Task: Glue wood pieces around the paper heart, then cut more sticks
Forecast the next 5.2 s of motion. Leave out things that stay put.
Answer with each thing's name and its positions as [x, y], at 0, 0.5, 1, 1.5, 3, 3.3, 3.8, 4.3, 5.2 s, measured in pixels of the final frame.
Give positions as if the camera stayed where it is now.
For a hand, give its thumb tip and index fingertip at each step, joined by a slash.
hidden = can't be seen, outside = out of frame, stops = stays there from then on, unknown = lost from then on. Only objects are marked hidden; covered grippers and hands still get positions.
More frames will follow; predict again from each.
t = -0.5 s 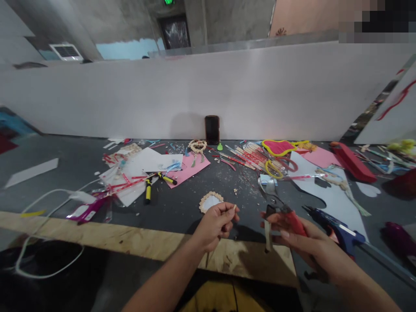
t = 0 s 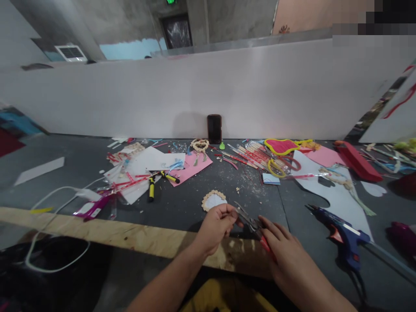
red-handled pruning shears: [256, 231] [255, 234] [256, 236] [259, 229] [246, 230] [248, 233] [249, 230] [254, 231] [273, 208]
short wooden stick: [237, 211] [235, 212] [236, 214] [238, 212] [228, 209] [229, 211] [229, 207] [234, 210] [246, 223]
left hand: [239, 211]/[238, 216] [244, 215]/[241, 221] [247, 218]/[245, 222] [241, 212]/[239, 216] [233, 212]/[231, 214] [235, 215]/[234, 217] [235, 211]/[234, 214] [242, 214]/[239, 218] [249, 223]/[245, 227]
right hand: [264, 244]/[255, 235] [265, 248]/[257, 244] [266, 249]/[254, 229] [267, 237]/[255, 226] [257, 240]/[249, 232] [256, 243]/[249, 217] [255, 238]/[248, 223] [259, 240]/[252, 229] [268, 214]/[272, 221]

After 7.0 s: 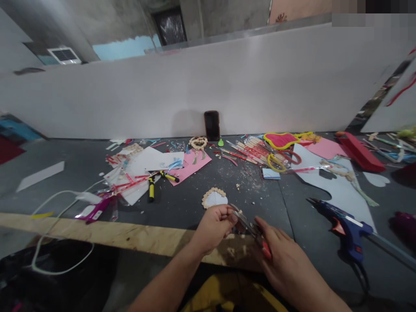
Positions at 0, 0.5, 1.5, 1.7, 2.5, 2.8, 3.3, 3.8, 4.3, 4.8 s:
red-handled pruning shears: [255, 232] [250, 225] [253, 226] [254, 227] [255, 227] [258, 226] [257, 226] [254, 224] [263, 215] [284, 213]
left hand: [242, 214]/[240, 220] [235, 212]/[239, 215] [240, 214]/[239, 214] [239, 217]/[239, 215] [241, 221]/[242, 218] [243, 208]/[239, 214] [242, 215]/[240, 214] [242, 208]/[241, 213] [240, 204]/[239, 212] [239, 207]/[238, 211]
right hand: [262, 245]/[254, 219] [260, 234]/[250, 222] [262, 236]/[251, 216] [263, 239]/[250, 219] [266, 237]/[254, 221] [261, 231]/[252, 226] [261, 235]/[251, 214] [261, 229]/[251, 219] [262, 225]/[254, 212] [279, 218]/[278, 229]

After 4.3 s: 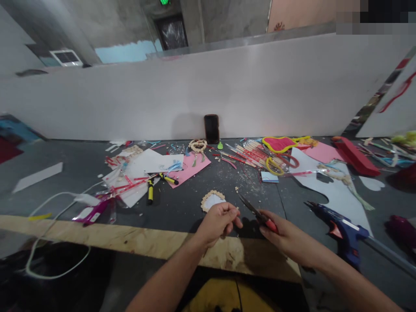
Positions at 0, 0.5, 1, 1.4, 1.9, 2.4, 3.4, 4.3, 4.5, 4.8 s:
red-handled pruning shears: [261, 218] [282, 216] [286, 215] [284, 216] [286, 218] [284, 218] [246, 232] [248, 238] [248, 239] [248, 235]
thin wooden stick: hidden hidden hidden hidden [240, 183] [226, 199] [227, 211] [233, 221] [232, 223] [230, 219]
left hand: [238, 207]/[237, 215] [238, 210]/[236, 214] [240, 163]/[238, 162] [241, 163]/[238, 161] [238, 188]/[240, 187] [231, 200]/[233, 197] [231, 218]/[233, 219] [237, 227]/[239, 233] [239, 225]/[239, 233] [238, 223]/[238, 224]
right hand: [260, 228]/[252, 215] [277, 221]/[276, 232] [283, 221]/[274, 227] [281, 220]/[274, 228] [283, 221]/[272, 224] [276, 230]/[267, 224] [258, 241]/[249, 237] [261, 251]/[247, 224] [262, 253]/[247, 227] [260, 247]/[248, 227]

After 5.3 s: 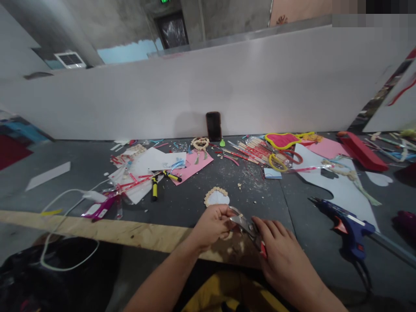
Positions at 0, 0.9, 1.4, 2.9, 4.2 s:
red-handled pruning shears: [252, 232] [276, 211] [296, 202] [295, 202] [247, 230]
thin wooden stick: [235, 216] [220, 195] hidden hidden hidden
thin wooden stick: hidden hidden hidden [224, 195] [229, 209]
left hand: [242, 222]/[239, 221] [228, 197]/[226, 196] [226, 157]/[224, 157] [227, 198]/[232, 193] [232, 214]/[234, 216]
right hand: [265, 246]/[251, 219] [270, 213]/[263, 206] [290, 204]/[280, 202] [290, 205]/[282, 201] [257, 238]/[249, 228]

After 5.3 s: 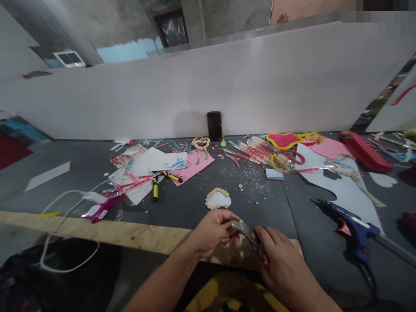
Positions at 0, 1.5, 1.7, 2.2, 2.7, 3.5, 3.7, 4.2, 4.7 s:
red-handled pruning shears: [254, 240] [255, 238] [256, 232] [256, 237] [256, 235] [275, 224] [281, 220] [266, 229] [257, 233]
thin wooden stick: [236, 222] [237, 221] [234, 217] [238, 221] [238, 220] [237, 212] stops
left hand: [245, 221]/[242, 230] [245, 223]/[245, 229] [240, 219]/[242, 221] [246, 224]/[245, 229] [246, 225]/[245, 230] [238, 211]/[239, 219] [243, 214]/[241, 222] [241, 211]/[241, 217] [242, 213]/[242, 218]
right hand: [269, 254]/[252, 232] [271, 253]/[255, 233] [269, 246]/[256, 227] [269, 252]/[254, 229] [272, 249]/[254, 222] [274, 229]/[268, 217] [278, 224]/[283, 231] [269, 240]/[267, 245] [268, 246]/[262, 245]

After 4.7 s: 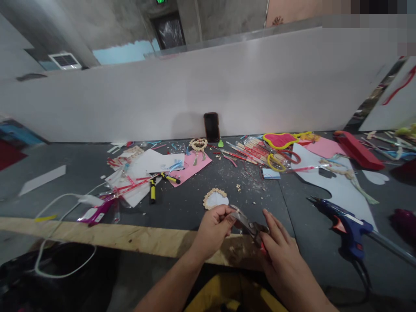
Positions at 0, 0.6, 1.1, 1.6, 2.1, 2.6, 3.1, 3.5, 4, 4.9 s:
red-handled pruning shears: [254, 232] [255, 235] [254, 235] [256, 237] [253, 232] [255, 239] [273, 222] [294, 209] [298, 213] [297, 212]
thin wooden stick: [233, 212] [235, 217] [235, 217] [237, 222] [234, 217] [236, 224] [234, 215] hidden hidden hidden
left hand: [238, 213]/[239, 218] [239, 222]/[243, 224] [240, 221]/[243, 227] [246, 227]/[243, 228] [239, 221]/[240, 221] [246, 227]/[243, 229] [237, 216]/[235, 220] [225, 172]/[226, 172] [228, 154]/[225, 151] [233, 160]/[232, 162]
right hand: [264, 245]/[259, 244] [269, 248]/[258, 223] [268, 252]/[254, 228] [269, 253]/[253, 225] [267, 247]/[254, 226] [269, 253]/[253, 230] [272, 225]/[268, 222] [286, 210]/[280, 211] [290, 214]/[282, 213] [290, 214]/[282, 212]

